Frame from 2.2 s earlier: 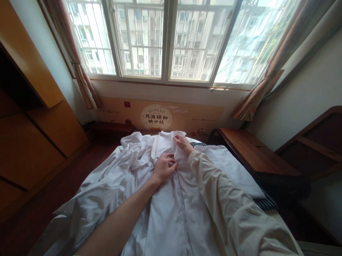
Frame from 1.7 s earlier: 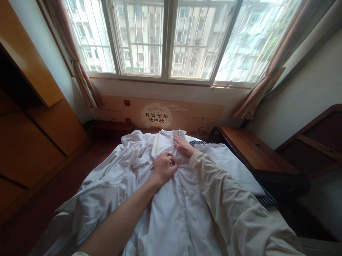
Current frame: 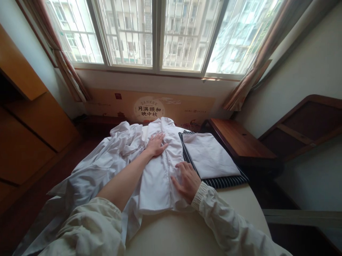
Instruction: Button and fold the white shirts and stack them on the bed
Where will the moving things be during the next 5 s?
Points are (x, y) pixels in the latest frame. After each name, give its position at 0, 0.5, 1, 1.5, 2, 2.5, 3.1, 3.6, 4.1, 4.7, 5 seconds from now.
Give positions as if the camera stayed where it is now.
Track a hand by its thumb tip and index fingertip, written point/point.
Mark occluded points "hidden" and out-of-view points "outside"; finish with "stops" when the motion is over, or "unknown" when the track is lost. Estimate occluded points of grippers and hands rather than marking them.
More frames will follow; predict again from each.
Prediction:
left hand: (167, 144)/(165, 135) (169, 167)/(168, 167) (171, 166)/(167, 171) (172, 168)/(166, 171) (172, 169)/(168, 169) (170, 165)/(167, 164) (172, 171)/(175, 164) (172, 174)/(173, 169) (178, 206)/(185, 195) (180, 201)/(186, 204) (179, 194)/(182, 196)
right hand: (172, 177)/(174, 169) (177, 176)/(179, 179) (175, 174)/(175, 178) (183, 176)/(186, 179) (186, 174)/(189, 178) (185, 199)/(180, 183) (198, 201)/(181, 178) (189, 172)/(187, 169) (176, 142)/(179, 142) (179, 138)/(180, 139) (179, 140)/(180, 140)

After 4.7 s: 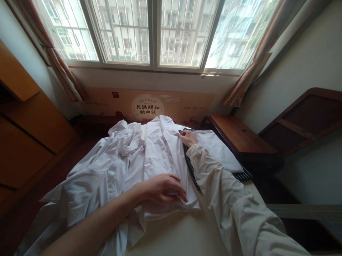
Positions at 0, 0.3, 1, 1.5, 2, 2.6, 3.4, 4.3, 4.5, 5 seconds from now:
left hand: (183, 203)/(190, 205) (182, 196)/(186, 197) (184, 204)/(192, 206) (183, 187)/(184, 187) (174, 171)/(174, 173) (175, 182)/(178, 183) (181, 188)/(179, 189) (169, 168)/(170, 156) stops
right hand: (179, 136)/(180, 137) (179, 138)/(181, 138) (181, 144)/(182, 143) (182, 142)/(184, 141) (180, 144)/(182, 142) (180, 144)/(181, 143) (178, 146)/(178, 141) (175, 180)/(173, 160) (181, 191)/(175, 170) (181, 187)/(175, 188)

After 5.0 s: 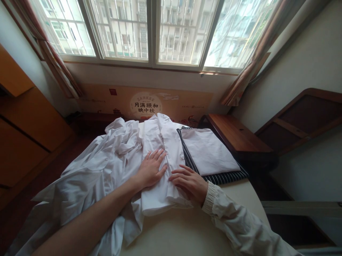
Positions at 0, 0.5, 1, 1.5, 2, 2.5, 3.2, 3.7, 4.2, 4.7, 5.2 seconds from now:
left hand: (166, 167)/(167, 155) (166, 165)/(167, 155) (173, 177)/(171, 177) (169, 178)/(176, 172) (170, 169)/(175, 166) (172, 173)/(176, 172) (173, 180)/(177, 177) (171, 169)/(172, 170) (165, 159)/(166, 160) (163, 157)/(164, 157) (162, 156)/(163, 156)
right hand: (178, 185)/(172, 186) (174, 182)/(171, 181) (173, 191)/(176, 186) (177, 201)/(177, 195) (186, 200)/(188, 201) (188, 167)/(186, 167) (184, 169)/(185, 169) (186, 169)/(185, 169) (177, 199)/(173, 169) (173, 201)/(179, 173) (180, 185)/(178, 178)

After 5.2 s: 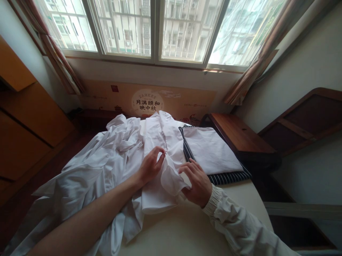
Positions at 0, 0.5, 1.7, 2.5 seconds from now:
left hand: (164, 154)/(165, 154) (168, 160)/(169, 162) (177, 185)/(174, 170) (168, 164)/(168, 152)
right hand: (181, 184)/(180, 176) (191, 184)/(192, 187) (185, 179)/(184, 177) (173, 200)/(169, 169)

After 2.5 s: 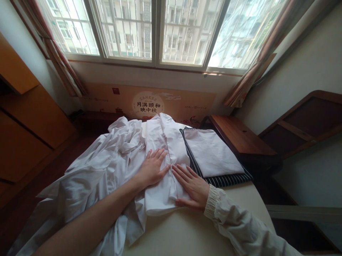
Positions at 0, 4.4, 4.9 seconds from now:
white button-up shirt: (167, 156) (167, 145) (171, 155)
left hand: (169, 166)/(170, 154) (158, 147)/(151, 137) (159, 151)/(155, 143)
right hand: (175, 202)/(171, 171) (175, 149)/(174, 143) (182, 154)/(179, 147)

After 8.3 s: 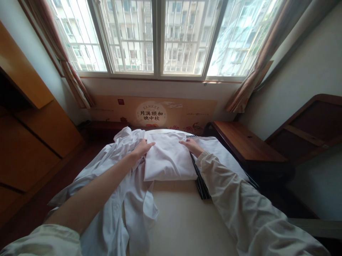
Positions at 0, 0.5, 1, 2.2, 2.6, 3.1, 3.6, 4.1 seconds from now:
white button-up shirt: (169, 156) (169, 156) (169, 158) (170, 159) (170, 159) (170, 159) (168, 132) (171, 168)
left hand: (157, 144)/(151, 143) (154, 170)/(148, 171) (151, 176)/(146, 172) (170, 157)/(171, 145) (164, 144)/(158, 137) (161, 143)/(157, 142) (160, 112)/(156, 114) (149, 186)/(154, 185)

